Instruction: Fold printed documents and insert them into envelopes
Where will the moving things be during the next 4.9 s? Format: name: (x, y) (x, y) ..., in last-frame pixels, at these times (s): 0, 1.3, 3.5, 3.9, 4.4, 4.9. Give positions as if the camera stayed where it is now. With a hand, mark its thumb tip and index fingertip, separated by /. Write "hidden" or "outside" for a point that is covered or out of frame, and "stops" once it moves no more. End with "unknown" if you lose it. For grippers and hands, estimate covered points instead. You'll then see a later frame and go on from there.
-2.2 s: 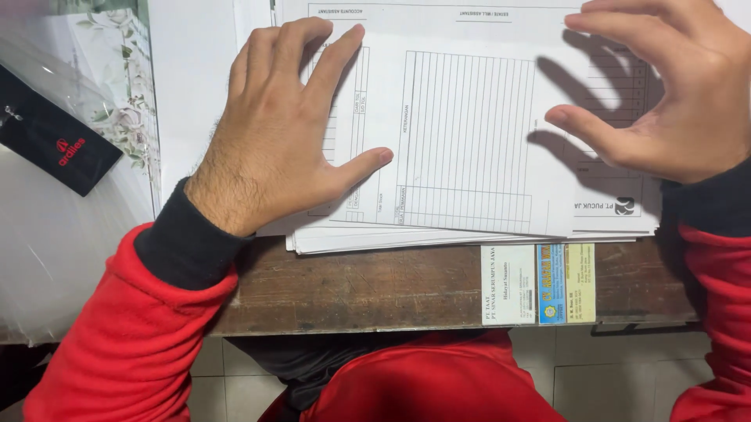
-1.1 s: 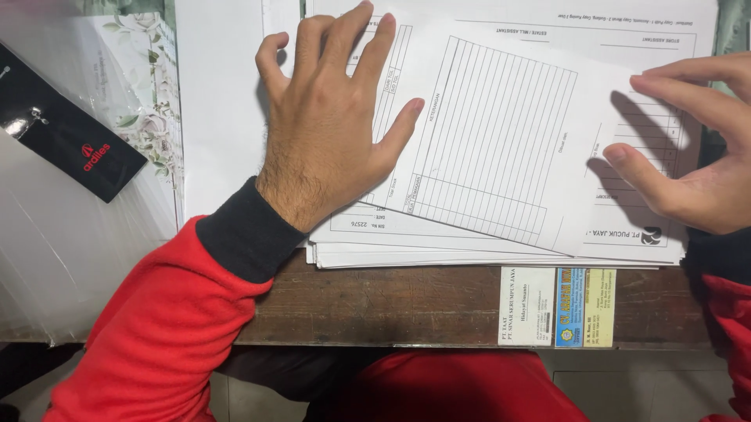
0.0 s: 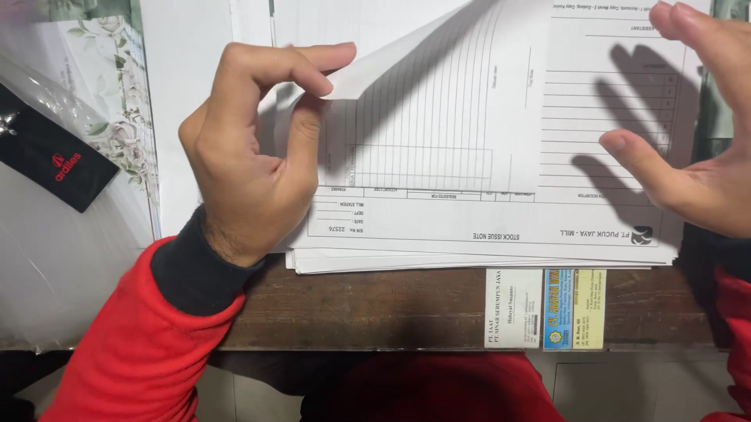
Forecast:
small white printed form with ruled table: (432, 103) (473, 143) (445, 155) (444, 156) (455, 152) (465, 145)
left hand: (308, 80)/(316, 85) (427, 156)/(456, 164) (407, 219)/(405, 194) (415, 220)/(414, 192) (427, 224)/(435, 199) (425, 225)/(453, 195)
right hand: (619, 128)/(689, 7) (607, 201)/(572, 156) (549, 211)/(523, 190) (549, 212)/(521, 193) (558, 182)/(517, 190) (573, 169)/(549, 179)

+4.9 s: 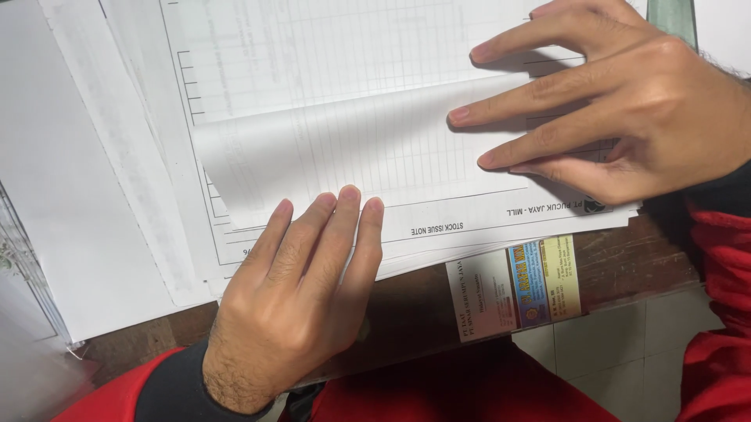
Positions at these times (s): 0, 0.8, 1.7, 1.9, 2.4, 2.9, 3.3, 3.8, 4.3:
small white printed form with ruled table: (375, 148) (362, 164) (358, 167) (356, 167) (351, 160) (359, 152) (362, 159) (371, 168) (363, 164)
left hand: (344, 260)/(374, 210) (344, 214)/(330, 230) (320, 209)/(359, 189) (327, 234)/(354, 190) (393, 279)/(347, 186) (403, 287)/(342, 180) (398, 285)/(344, 187) (303, 218)/(335, 191) (274, 200)/(308, 200)
right hand: (508, 149)/(482, 166) (462, 193)/(477, 168) (464, 172)/(354, 127) (445, 138)/(353, 130) (435, 151)/(347, 132) (447, 159)/(360, 128) (447, 154)/(366, 133) (481, 158)/(389, 142) (471, 139)/(395, 142)

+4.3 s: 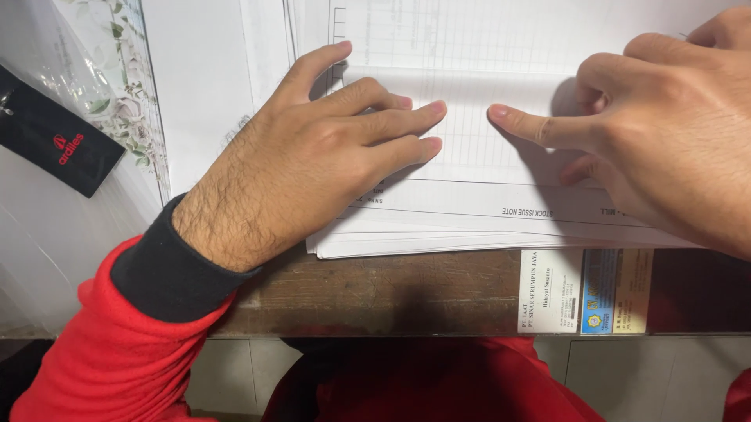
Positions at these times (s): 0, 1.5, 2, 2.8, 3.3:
small white printed form with ruled table: (472, 127) (484, 135) (486, 129) (487, 120) (481, 127)
left hand: (393, 139)/(427, 142) (399, 138)/(421, 165) (395, 106)/(401, 134) (426, 171)/(440, 53) (394, 172)/(371, 59)
right hand: (573, 127)/(498, 117) (596, 145)/(479, 80) (626, 125)/(538, 82) (607, 181)/(593, 68) (598, 188)/(638, 76)

